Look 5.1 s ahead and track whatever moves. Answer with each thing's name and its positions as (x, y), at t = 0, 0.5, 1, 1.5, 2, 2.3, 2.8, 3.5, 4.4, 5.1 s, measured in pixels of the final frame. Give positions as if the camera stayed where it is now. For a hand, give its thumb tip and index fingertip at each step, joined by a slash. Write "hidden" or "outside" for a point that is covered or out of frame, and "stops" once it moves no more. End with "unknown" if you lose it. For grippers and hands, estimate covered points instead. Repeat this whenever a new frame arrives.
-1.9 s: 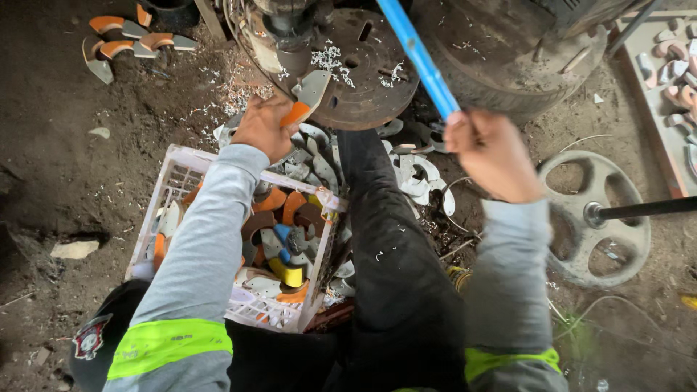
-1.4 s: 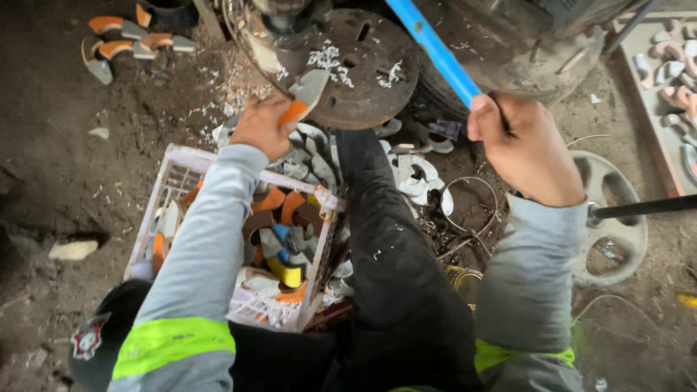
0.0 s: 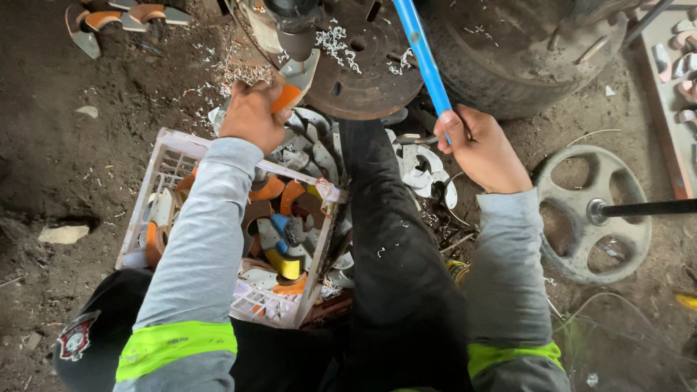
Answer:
blue drill press lever: (423, 57) (416, 58) (457, 47) (449, 52) (442, 49) (437, 53) (410, 54) (435, 51) (468, 39) (438, 56)
orange and gray curved piece: (294, 86) (295, 86) (294, 86) (294, 86) (285, 104) (286, 104) (285, 101) (286, 101) (348, 118) (293, 91)
left hand: (283, 116)/(282, 80) (282, 114)/(283, 87) (286, 117)/(281, 89) (284, 114)/(280, 88) (273, 137)/(269, 107) (274, 136)/(271, 107) (274, 132)/(271, 108) (274, 134)/(270, 108) (333, 124)/(342, 123) (281, 89)/(289, 89)
right hand: (445, 115)/(443, 136) (434, 114)/(432, 130) (498, 118)/(490, 140) (481, 108)/(471, 126) (476, 104)/(473, 132) (463, 110)/(461, 136) (422, 104)/(419, 119) (467, 119)/(465, 140) (504, 92)/(494, 126) (465, 115)/(459, 138)

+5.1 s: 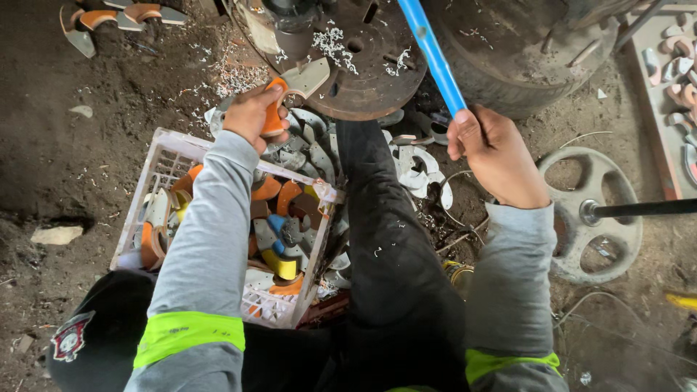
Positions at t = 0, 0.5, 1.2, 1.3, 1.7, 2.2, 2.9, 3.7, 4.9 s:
blue drill press lever: (433, 57) (450, 51) (427, 60) (413, 59) (462, 53) (436, 55) (451, 43) (411, 56) (437, 48)
orange and gray curved piece: (288, 90) (288, 86) (285, 79) (286, 78) (275, 93) (268, 96) (265, 99) (265, 98) (295, 179)
left hand: (275, 89)/(284, 88) (275, 85)/(281, 86) (272, 77)/(279, 79) (272, 78)/(279, 79) (262, 90)/(269, 93) (255, 96)/(262, 99) (253, 96)/(260, 99) (252, 96)/(258, 101) (307, 163)/(297, 165)
right hand: (460, 116)/(455, 139) (479, 112)/(468, 130) (446, 117)/(442, 138) (428, 108)/(425, 127) (499, 100)/(492, 135) (464, 115)/(458, 139) (498, 100)/(490, 138) (426, 114)/(423, 129) (474, 108)/(465, 132)

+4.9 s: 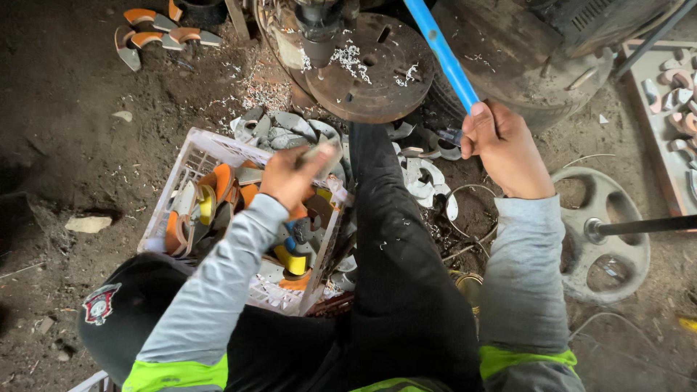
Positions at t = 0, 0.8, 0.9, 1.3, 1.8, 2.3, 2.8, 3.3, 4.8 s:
blue drill press lever: (443, 53) (447, 56) (447, 57) (457, 66) (460, 69) (442, 52) (442, 52) (435, 67) (435, 71)
orange and gray curved piece: (310, 172) (330, 181) (330, 182) (105, 276) hidden hidden hidden hidden hidden
brown and gray curved piece: hidden hidden hidden hidden hidden (255, 214) (327, 110) (322, 88) (320, 89)
left hand: (322, 156)/(313, 161) (344, 184)/(332, 164) (346, 187)/(332, 161) (131, 264)/(113, 232) unknown
right hand: (476, 106)/(468, 130) (478, 105)/(467, 129) (477, 105)/(467, 130) (480, 103)/(469, 126) (482, 100)/(470, 124) (476, 104)/(466, 107) (473, 102)/(465, 102) (455, 116)/(450, 105) (444, 123)/(449, 109)

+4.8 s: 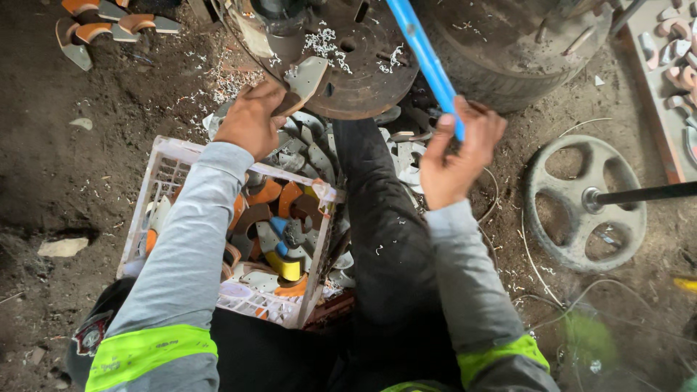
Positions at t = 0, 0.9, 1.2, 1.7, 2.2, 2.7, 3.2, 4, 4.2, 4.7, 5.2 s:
blue drill press lever: (427, 63) (436, 66) (447, 66) (423, 67) (449, 70) (411, 69) (447, 68) (451, 65) (449, 66) (440, 63) (423, 62)
brown and gray curved piece: (300, 88) (296, 87) (292, 86) (288, 85) (287, 85) (287, 86) (286, 85) (288, 93) (278, 100) stops
left hand: (279, 121)/(283, 93) (276, 119)/(280, 94) (273, 119)/(276, 88) (272, 118)/(274, 81) (271, 118)/(272, 83) (270, 120)/(274, 86) (270, 120)/(273, 86) (268, 127)/(271, 98) (257, 133)/(260, 107) stops
right hand: (440, 121)/(445, 105) (453, 117)/(461, 108) (466, 109)/(476, 100) (441, 121)/(447, 111) (467, 120)/(473, 107) (428, 125)/(433, 111) (461, 107)/(473, 108) (479, 111)/(488, 108) (474, 112)/(484, 105) (465, 113)/(475, 108) (447, 120)/(452, 111)

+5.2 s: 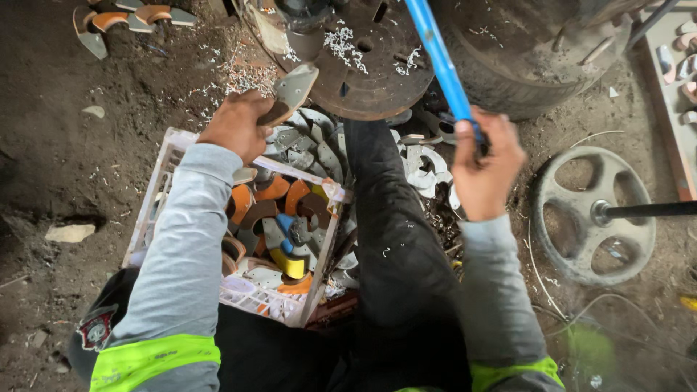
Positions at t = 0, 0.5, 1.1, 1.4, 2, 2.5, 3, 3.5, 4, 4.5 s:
blue drill press lever: (441, 63) (428, 64) (449, 66) (446, 68) (474, 69) (446, 64) (455, 60) (417, 50) (478, 50) (456, 56)
brown and gray curved piece: (289, 95) (288, 95) (290, 97) (290, 96) (289, 95) (291, 93) (288, 96) (285, 94) (358, 136) (297, 88)
left hand: (267, 132)/(271, 102) (265, 130)/(271, 101) (265, 129)/(270, 99) (265, 128)/(270, 101) (267, 129)/(271, 99) (264, 128)/(271, 98) (264, 128)/(269, 98) (264, 128)/(268, 99) (327, 138)/(342, 137) (282, 93)/(289, 94)
right hand: (463, 123)/(469, 114) (446, 118)/(451, 111) (469, 120)/(476, 112) (464, 123)/(469, 114) (490, 123)/(498, 125) (463, 123)/(470, 122) (479, 123)/(482, 121) (436, 118)/(444, 115) (515, 100)/(521, 103) (490, 121)/(497, 117)

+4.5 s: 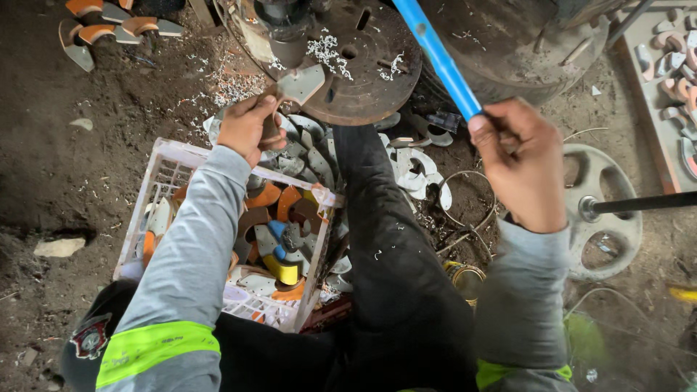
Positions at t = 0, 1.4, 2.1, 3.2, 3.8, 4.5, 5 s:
blue drill press lever: (439, 59) (418, 64) (409, 64) (433, 64) (408, 71) (433, 65) (410, 69)
brown and gray curved piece: (286, 94) (287, 92) (289, 94) (283, 84) (286, 88) (268, 100) (267, 98)
left hand: (271, 99)/(278, 100) (270, 96)/(278, 100) (271, 97)/(279, 100) (265, 91)/(273, 91) (267, 90)/(275, 91) (250, 103)/(258, 105) (247, 103)/(252, 110)
right hand: (474, 121)/(481, 118) (442, 129)/(446, 123) (427, 123)/(431, 121) (464, 127)/(469, 128) (426, 125)/(430, 121) (464, 124)/(470, 127) (425, 121)/(429, 120)

